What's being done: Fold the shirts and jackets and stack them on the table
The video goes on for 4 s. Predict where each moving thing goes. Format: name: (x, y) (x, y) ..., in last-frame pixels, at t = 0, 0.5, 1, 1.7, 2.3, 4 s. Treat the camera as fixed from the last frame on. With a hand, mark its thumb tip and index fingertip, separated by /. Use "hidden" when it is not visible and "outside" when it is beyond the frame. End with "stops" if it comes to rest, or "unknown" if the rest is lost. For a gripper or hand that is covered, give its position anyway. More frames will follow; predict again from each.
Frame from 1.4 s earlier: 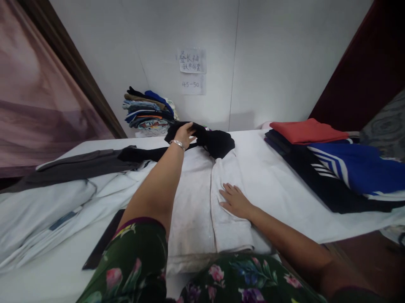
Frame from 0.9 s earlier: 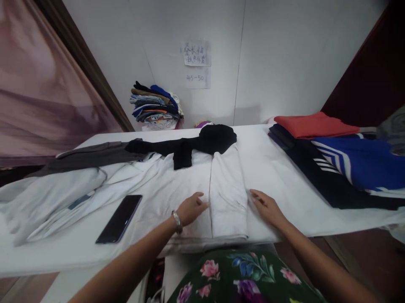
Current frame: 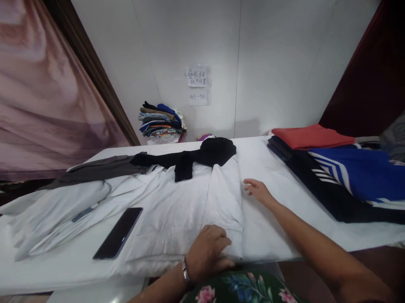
white hoodie with black sleeves and hood: (195, 199) (197, 196) (200, 197) (198, 203) (205, 200) (195, 203)
left hand: (232, 263)/(231, 244) (227, 248)/(231, 245) (220, 254)/(228, 249) (217, 220)/(214, 221) (182, 178)/(180, 178) (227, 253)/(229, 230)

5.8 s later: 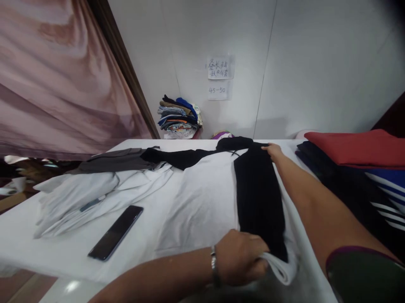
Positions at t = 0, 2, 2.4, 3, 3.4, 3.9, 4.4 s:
white hoodie with black sleeves and hood: (221, 192) hidden hidden (220, 212) (214, 225) (226, 220) (243, 218)
right hand: (260, 151)/(264, 146) (267, 244)/(262, 222) unknown

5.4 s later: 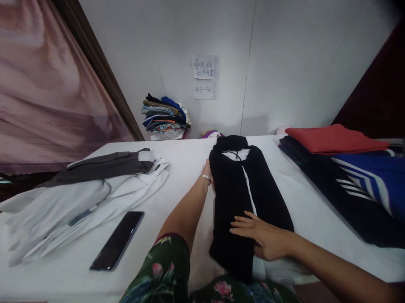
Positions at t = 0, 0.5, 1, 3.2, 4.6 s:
right hand: (260, 254)/(230, 232) (244, 257)/(231, 249) (246, 197)/(239, 187) (225, 207)/(222, 191) (251, 266)/(239, 240)

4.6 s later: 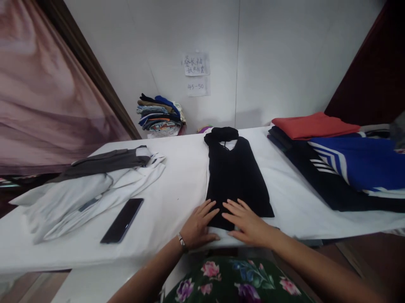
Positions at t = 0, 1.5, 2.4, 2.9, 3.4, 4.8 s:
white hoodie with black sleeves and hood: (235, 181) (235, 181) (233, 179) (194, 192) (197, 193) (207, 198)
left hand: (218, 239)/(220, 211) (226, 238)/(230, 218) (219, 208)/(222, 202) (146, 205)/(145, 201) unknown
right hand: (232, 232)/(223, 214) (256, 220)/(249, 212) (261, 195)/(257, 186) (219, 215)/(216, 199) (242, 152)/(241, 151) (286, 169)/(282, 171)

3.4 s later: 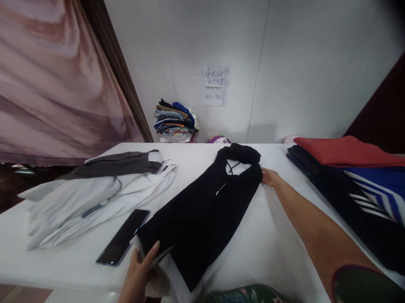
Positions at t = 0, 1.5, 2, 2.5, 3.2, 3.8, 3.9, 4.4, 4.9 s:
white hoodie with black sleeves and hood: (206, 210) (221, 222) (216, 217) (215, 217) (219, 218) (225, 219) (229, 219) (217, 215) (214, 213)
right hand: (259, 170)/(258, 169) (315, 198)/(309, 199) (311, 219)/(315, 209) (287, 201)/(288, 195) (312, 218)/(330, 196) (325, 149)/(323, 139) (302, 144)/(298, 134) (273, 176)/(269, 170) (259, 213)/(256, 200)

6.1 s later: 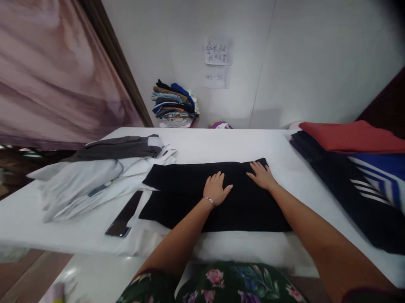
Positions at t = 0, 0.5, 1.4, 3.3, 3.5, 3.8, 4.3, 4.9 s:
white hoodie with black sleeves and hood: (212, 198) (212, 198) (214, 210) (218, 206) (218, 205) (219, 199) stops
left hand: (230, 185)/(224, 175) (233, 186)/(225, 175) (138, 218)/(139, 212) (141, 216)/(144, 213) (145, 191)/(143, 191) (154, 175)/(151, 175) (147, 185)/(147, 183) (157, 177)/(150, 175)
right hand: (247, 173)/(249, 164) (250, 173)/(251, 165) (253, 173)/(254, 167) (254, 174)/(254, 167) (254, 173)/(254, 165) (254, 174)/(254, 166) (253, 174)/(253, 168) (256, 170)/(261, 165)

